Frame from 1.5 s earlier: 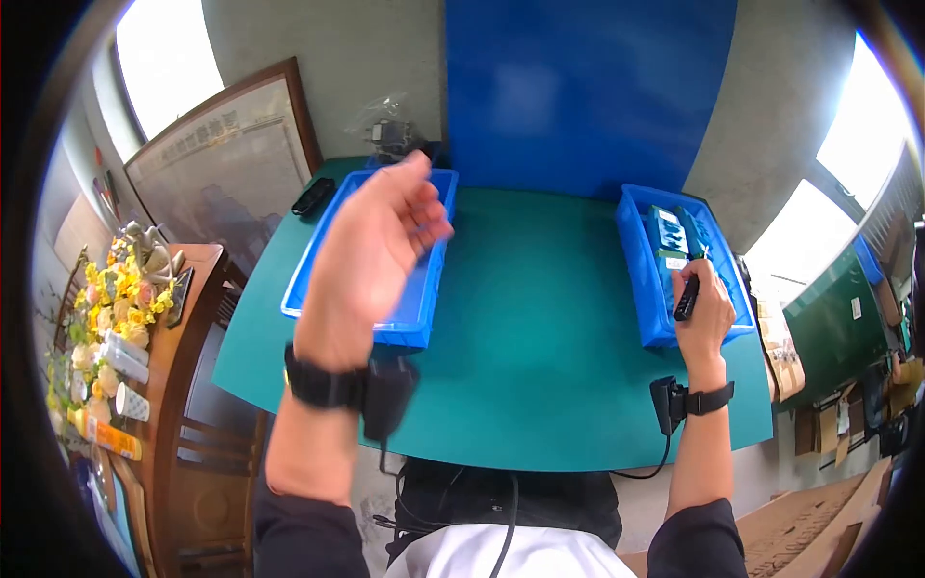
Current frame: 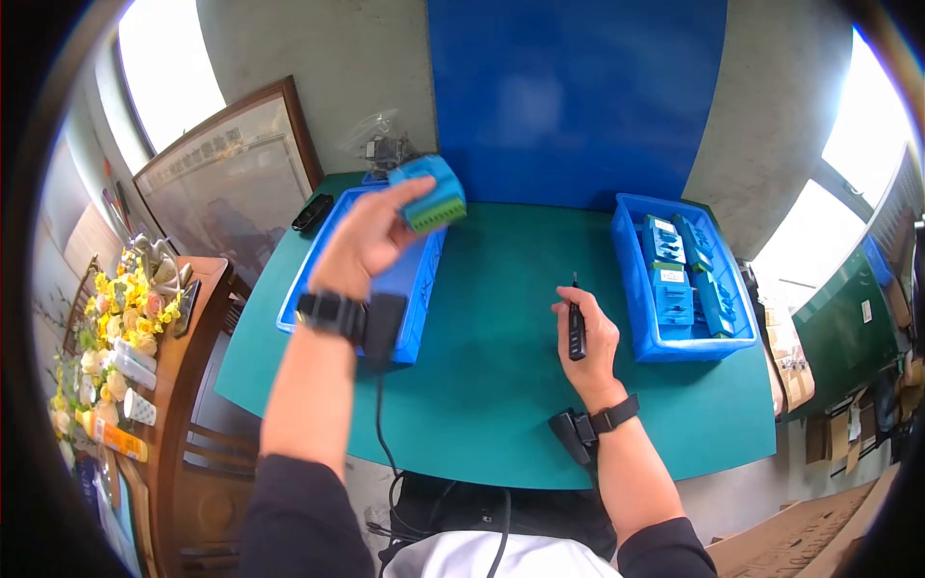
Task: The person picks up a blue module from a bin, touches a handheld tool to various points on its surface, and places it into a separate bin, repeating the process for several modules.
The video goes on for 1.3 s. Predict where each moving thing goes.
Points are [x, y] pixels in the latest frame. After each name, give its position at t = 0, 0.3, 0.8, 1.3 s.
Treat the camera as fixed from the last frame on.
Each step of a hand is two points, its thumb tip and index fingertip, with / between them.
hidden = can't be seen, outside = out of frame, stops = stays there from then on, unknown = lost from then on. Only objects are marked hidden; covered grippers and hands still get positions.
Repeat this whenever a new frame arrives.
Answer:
blue module with green terminal block: [429, 194] [516, 291] [511, 303] [506, 301]
black tester pen: [577, 325] [600, 326] [561, 376] [577, 363]
left hand: [424, 176]/[437, 180] [506, 273]/[517, 274] [510, 285]/[516, 285] [502, 283]/[512, 285]
right hand: [563, 306]/[564, 293] [568, 307]/[577, 289] [528, 361]/[535, 345] [547, 344]/[556, 336]

